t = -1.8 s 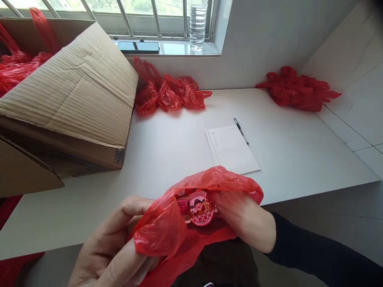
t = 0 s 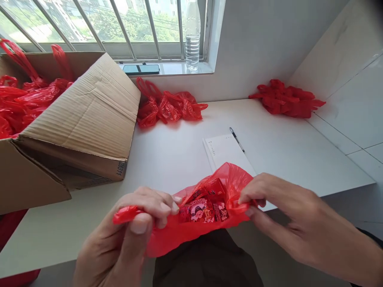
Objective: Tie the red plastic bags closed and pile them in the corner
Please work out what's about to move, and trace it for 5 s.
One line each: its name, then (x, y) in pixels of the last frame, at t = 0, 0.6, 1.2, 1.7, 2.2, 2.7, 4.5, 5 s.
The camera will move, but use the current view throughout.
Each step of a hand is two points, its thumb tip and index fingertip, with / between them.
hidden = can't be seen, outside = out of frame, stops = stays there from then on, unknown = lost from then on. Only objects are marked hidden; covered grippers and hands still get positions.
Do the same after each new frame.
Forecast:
red plastic bag of sweets: (197, 211) (204, 200) (202, 206) (203, 202) (202, 204) (199, 204) (145, 140) (145, 140)
left hand: (142, 215)/(159, 212) (216, 221)/(222, 203) (204, 210)/(218, 212) (182, 202)/(196, 181) (188, 207)/(187, 186) (192, 200)/(195, 181) unknown
right hand: (253, 209)/(243, 209) (218, 218)/(204, 197) (211, 183)/(201, 187) (211, 179)/(205, 183) (210, 189)/(208, 180) (205, 195)/(193, 179) (261, 99)/(268, 93) (271, 99)/(273, 94)

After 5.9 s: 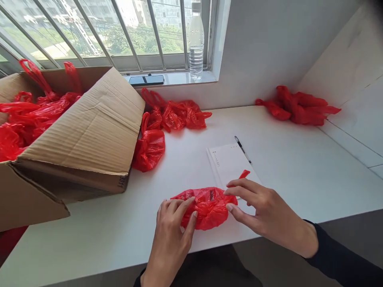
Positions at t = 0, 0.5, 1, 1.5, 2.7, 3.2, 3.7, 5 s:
red plastic bag of sweets: (206, 206) (196, 216) (207, 227) (203, 226) (191, 243) (198, 240) (193, 235) (195, 230)
left hand: (194, 212)/(196, 199) (169, 214)/(168, 212) (194, 223)/(201, 219) (170, 220)/(170, 212) (179, 246)/(167, 228) unknown
right hand: (230, 205)/(224, 196) (239, 205)/(237, 210) (221, 225)/(222, 229) (239, 216)/(240, 220) (209, 265)/(219, 272) (220, 247)/(224, 259) (216, 260)/(212, 273) (220, 224)/(211, 224)

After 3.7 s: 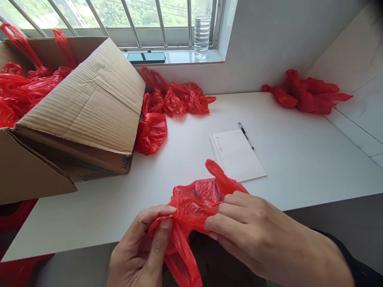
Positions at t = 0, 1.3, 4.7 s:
red plastic bag of sweets: (197, 207) (198, 205) (194, 218)
left hand: (168, 222)/(170, 216) (200, 220)/(188, 232) unknown
right hand: (220, 229)/(216, 239) (221, 201)/(212, 202) (200, 220)/(193, 201)

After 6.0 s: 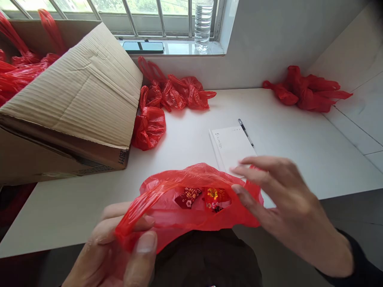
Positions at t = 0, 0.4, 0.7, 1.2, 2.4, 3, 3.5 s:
red plastic bag of sweets: (194, 203) (203, 195) (220, 196) (232, 174) (213, 185) (206, 182) (199, 185)
left hand: (149, 223)/(148, 224) (160, 199)/(157, 173) (175, 180)/(181, 161) (265, 197)/(253, 147) (204, 170)/(225, 163) (178, 186)/(186, 165) (199, 191)/(205, 171)
right hand: (243, 189)/(233, 170) (243, 187)/(237, 167) (282, 190)/(274, 179) (249, 165)/(240, 129) (221, 154)/(205, 152) (231, 152)/(230, 155) (211, 178)/(201, 160)

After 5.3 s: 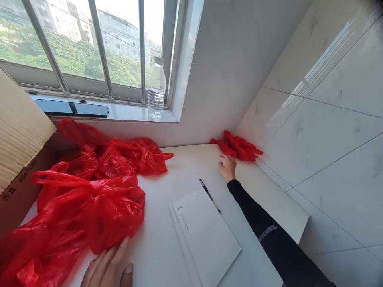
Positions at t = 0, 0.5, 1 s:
right hand: (216, 160)/(218, 156) (227, 158)/(226, 155) (240, 151)/(238, 148)

